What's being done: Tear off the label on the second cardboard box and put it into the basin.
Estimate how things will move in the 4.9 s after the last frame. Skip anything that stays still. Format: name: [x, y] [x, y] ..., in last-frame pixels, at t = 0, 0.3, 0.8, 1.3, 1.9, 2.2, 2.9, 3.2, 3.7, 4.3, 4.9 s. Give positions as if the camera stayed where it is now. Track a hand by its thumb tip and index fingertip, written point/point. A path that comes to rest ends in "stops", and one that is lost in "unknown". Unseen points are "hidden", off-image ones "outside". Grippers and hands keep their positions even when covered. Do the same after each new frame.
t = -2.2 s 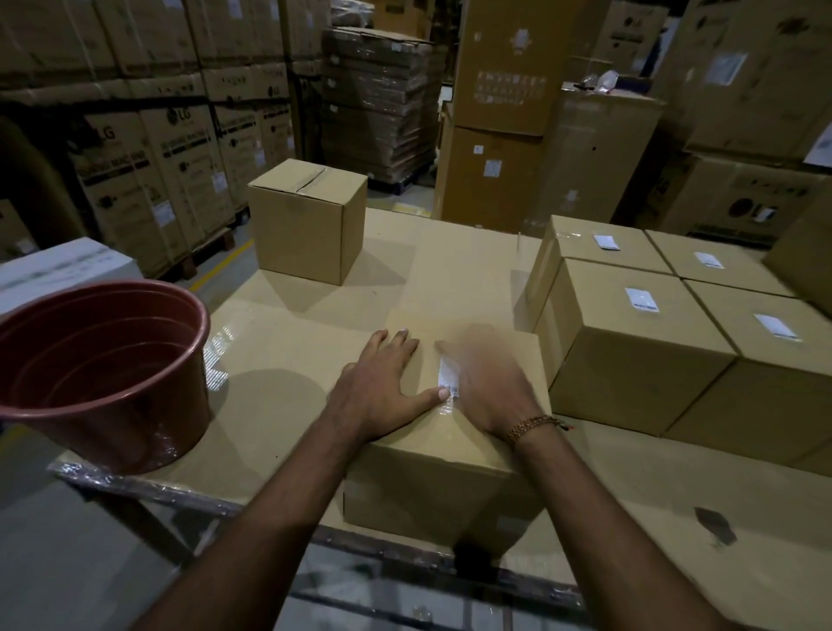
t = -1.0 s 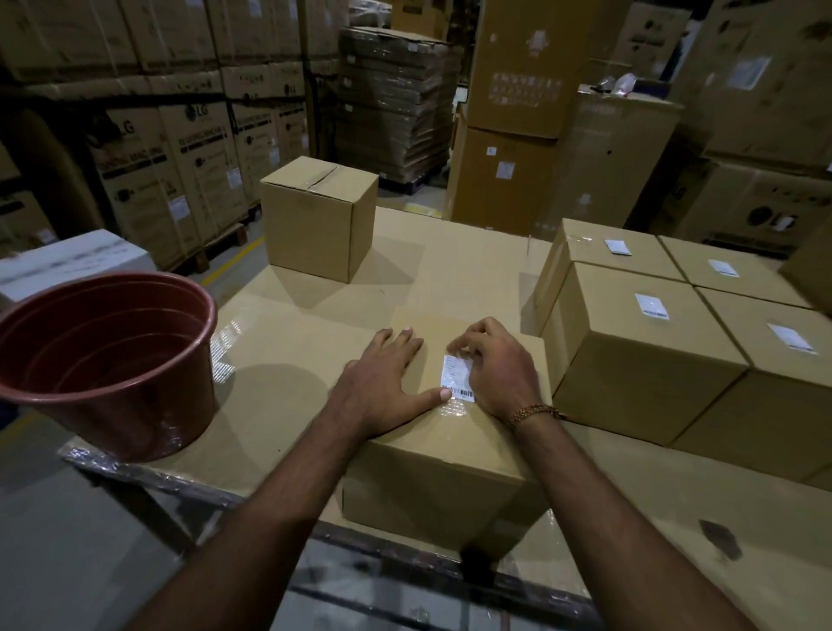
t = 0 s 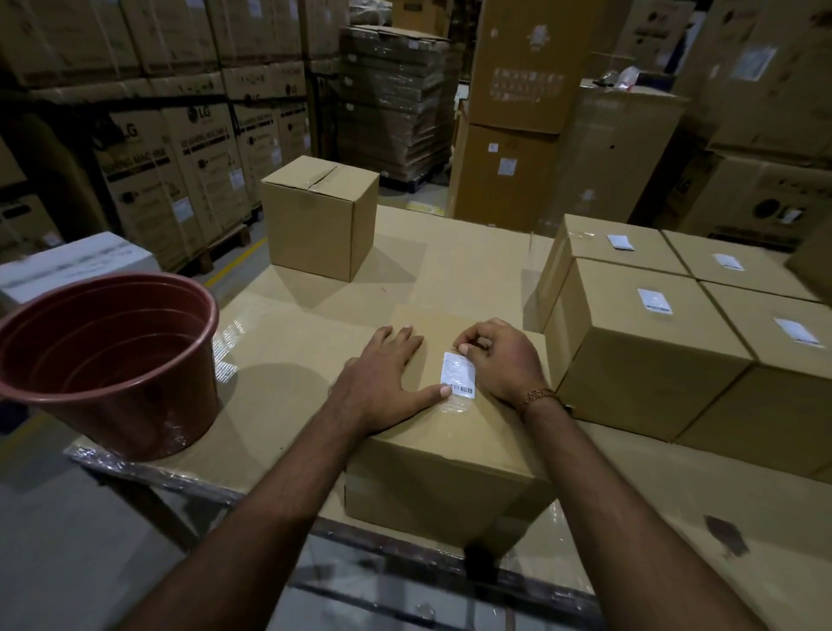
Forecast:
brown cardboard box: [449, 436] [445, 433] [442, 432] [444, 432] [447, 432] [449, 432] [449, 434] [449, 434] [451, 433] [454, 433] [467, 439]
left hand: [450, 385]/[419, 329] [452, 386]/[419, 329] [451, 385]/[419, 328] [451, 386]/[422, 331] [451, 385]/[421, 329] [452, 385]/[420, 331] [447, 387]/[419, 330] [446, 392]/[419, 329] [446, 392]/[420, 329] [414, 362]/[421, 329] [416, 365]/[420, 330]
right hand: [466, 349]/[459, 350] [468, 345]/[463, 350] [464, 343]/[461, 348] [471, 340]/[466, 345] [462, 348]/[484, 312] [457, 393]/[488, 327] [461, 387]/[468, 385] [463, 386]/[461, 379] [456, 407]/[477, 403] [459, 395]/[472, 390] [462, 393]/[458, 374]

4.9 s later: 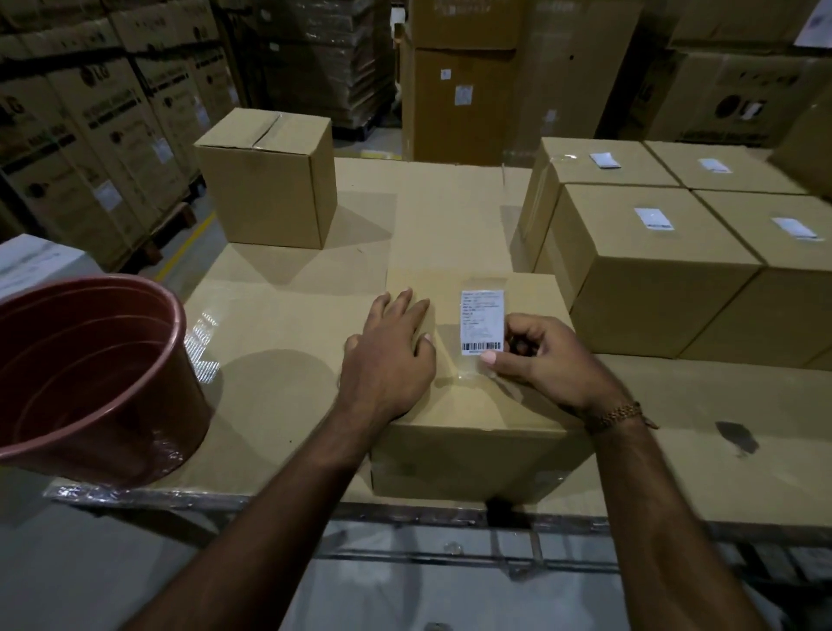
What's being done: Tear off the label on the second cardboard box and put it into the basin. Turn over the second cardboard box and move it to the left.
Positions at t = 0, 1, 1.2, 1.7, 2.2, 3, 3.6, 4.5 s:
brown cardboard box: [476, 390] [499, 385] stops
white barcode label: [482, 321] [370, 284] [277, 274] [43, 302] [21, 367] [13, 396] [18, 442] hidden
left hand: [426, 331]/[423, 292] [355, 295]/[359, 315] [275, 289]/[278, 308] outside outside outside outside [260, 290]/[262, 259]
right hand: [485, 354]/[476, 333] [394, 314]/[388, 312] [323, 278]/[315, 286] [108, 309]/[121, 303] [69, 369]/[81, 361] [50, 391]/[56, 383] [29, 350]/[46, 334] [360, 294]/[366, 298]

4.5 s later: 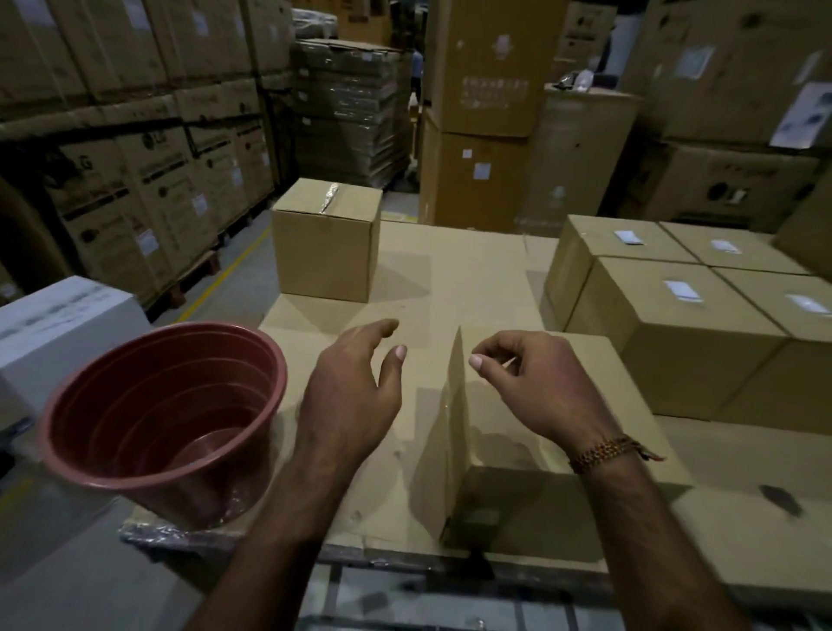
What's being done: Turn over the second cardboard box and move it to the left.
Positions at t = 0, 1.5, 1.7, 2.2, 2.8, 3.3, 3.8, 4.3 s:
brown cardboard box: [553, 440] [474, 402] [478, 400] [482, 391] [469, 389] [418, 366] [361, 331] [321, 307]
left hand: [397, 344]/[395, 318] [590, 390]/[544, 341] [576, 411]/[505, 344] [548, 420]/[509, 344] [521, 411]/[470, 342] [425, 370]/[403, 322] [320, 316]/[306, 292] [270, 282]/[260, 260]
right hand: [477, 351]/[477, 354] [599, 423]/[590, 383] [615, 419]/[597, 385] [638, 374]/[591, 372] [568, 375]/[559, 378] [507, 346]/[497, 325] [419, 300]/[414, 284] [363, 271]/[361, 258]

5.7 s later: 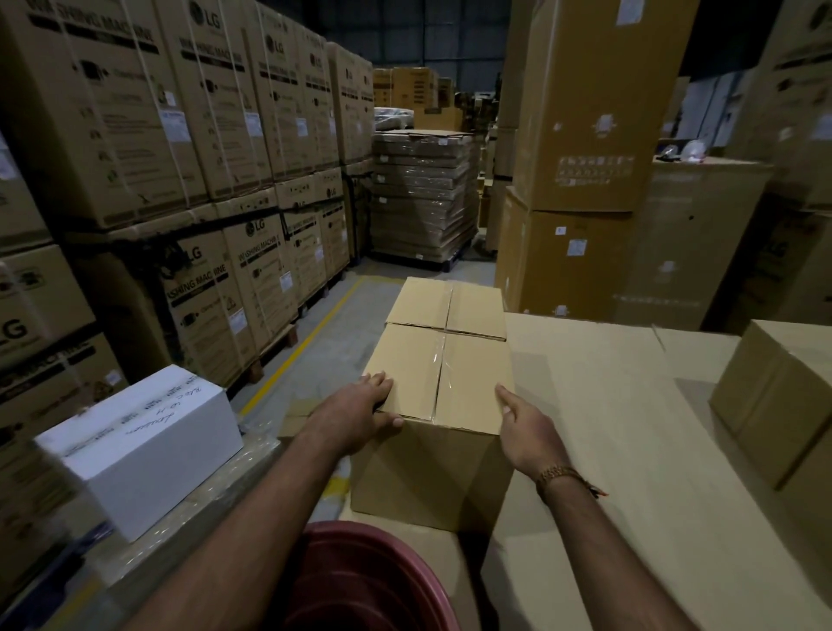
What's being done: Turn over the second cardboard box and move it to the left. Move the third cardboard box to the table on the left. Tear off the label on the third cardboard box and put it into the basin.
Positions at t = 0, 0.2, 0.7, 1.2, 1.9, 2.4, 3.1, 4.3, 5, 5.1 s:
brown cardboard box: [433, 423] [432, 423] [413, 419] stops
brown cardboard box: [813, 501] [813, 501] [813, 501] [813, 501] [827, 517] [783, 528] [724, 590] outside outside outside
left hand: [400, 419]/[389, 372] [400, 419]/[390, 372] [462, 394]/[453, 356] [829, 438]/[798, 408] outside outside outside outside outside outside
right hand: [512, 406]/[502, 384] [511, 405]/[501, 384] [548, 410]/[548, 391] outside outside outside outside outside outside outside

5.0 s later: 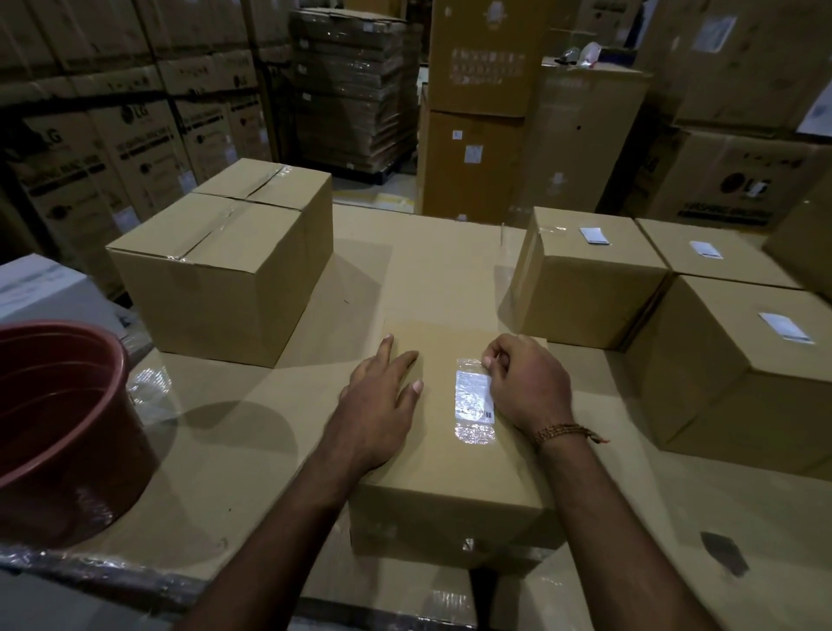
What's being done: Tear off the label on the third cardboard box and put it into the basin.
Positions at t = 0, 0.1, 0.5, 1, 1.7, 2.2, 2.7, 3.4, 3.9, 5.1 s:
white barcode label: [474, 397] [475, 397] [475, 399] [475, 398] [476, 393] [482, 392] [483, 395] [488, 393] [479, 393] [514, 375]
left hand: [419, 378]/[416, 346] [420, 378]/[417, 346] [446, 390]/[419, 345] [466, 414]/[417, 338] [465, 413]/[416, 336] [466, 416]/[414, 338] [438, 387]/[415, 339] [429, 384]/[415, 341] stops
right hand: [499, 363]/[495, 367] [500, 364]/[495, 368] [504, 362]/[497, 369] [500, 358]/[497, 364] [480, 397]/[508, 325] [480, 423]/[491, 419] [478, 425]/[482, 418] [483, 427]/[467, 403] [476, 432]/[473, 408] [508, 416]/[491, 393]

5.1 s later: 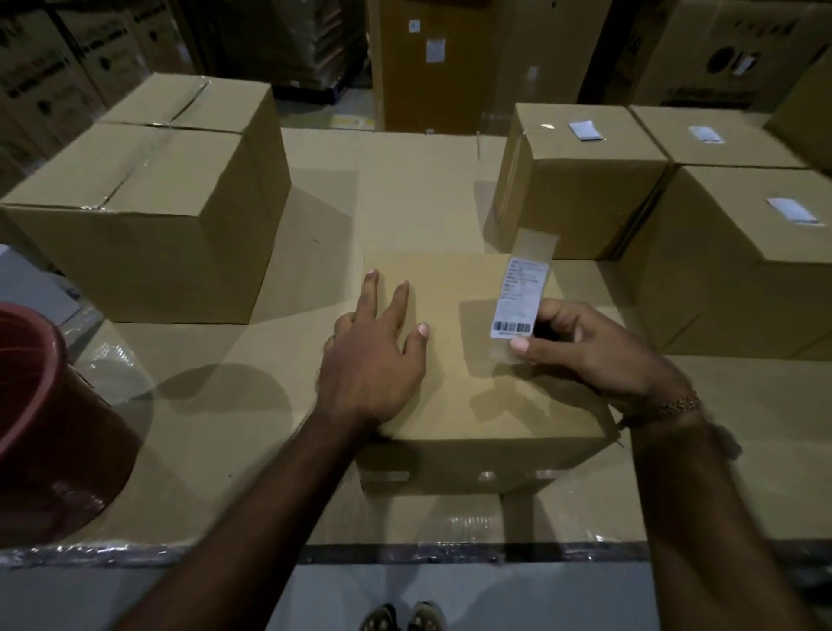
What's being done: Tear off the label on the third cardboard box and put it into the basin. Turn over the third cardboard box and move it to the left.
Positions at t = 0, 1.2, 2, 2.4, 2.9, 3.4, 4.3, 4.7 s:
brown cardboard box: [471, 380] [523, 357] [523, 357] [523, 357] [523, 357] [523, 357] [527, 350] [517, 344]
white barcode label: [519, 298] [116, 327] outside outside outside outside hidden hidden
left hand: [426, 320]/[405, 276] [54, 370]/[53, 392] outside outside outside outside [320, 367]/[305, 336] [389, 380]/[381, 384]
right hand: [519, 345]/[496, 322] [144, 337]/[136, 338] outside outside outside [47, 360]/[71, 363] [428, 363]/[461, 305] [493, 343]/[518, 278]

